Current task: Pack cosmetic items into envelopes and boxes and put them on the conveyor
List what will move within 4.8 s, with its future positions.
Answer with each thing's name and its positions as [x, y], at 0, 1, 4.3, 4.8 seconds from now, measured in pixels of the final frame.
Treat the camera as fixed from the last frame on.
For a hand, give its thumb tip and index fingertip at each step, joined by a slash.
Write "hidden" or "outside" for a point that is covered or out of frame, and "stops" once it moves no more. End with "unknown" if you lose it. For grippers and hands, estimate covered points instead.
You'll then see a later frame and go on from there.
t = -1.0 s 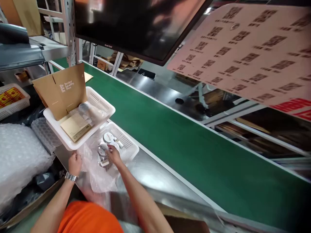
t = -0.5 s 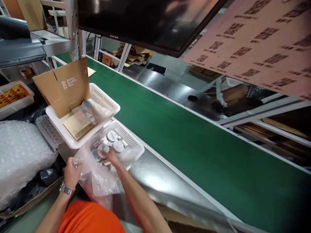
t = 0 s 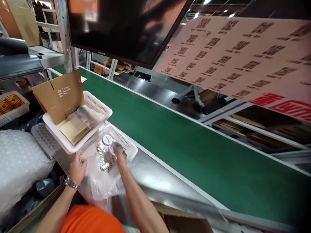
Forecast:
pair of round white-lidded jars: [108, 140] [108, 140] [114, 145] [105, 155]
left hand: [84, 159]/[82, 155] [97, 157]/[101, 156] [102, 149]/[101, 154] [101, 152]/[103, 156]

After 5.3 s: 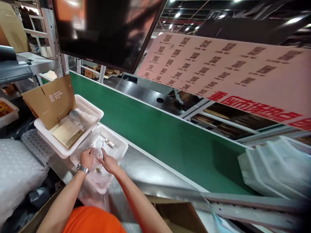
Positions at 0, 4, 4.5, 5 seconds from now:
clear bubble wrap bag: [97, 175] [86, 176] [89, 177] [87, 178]
left hand: [93, 148]/[95, 153] [76, 158]/[77, 163] [82, 158]/[82, 162] [81, 161]/[81, 164]

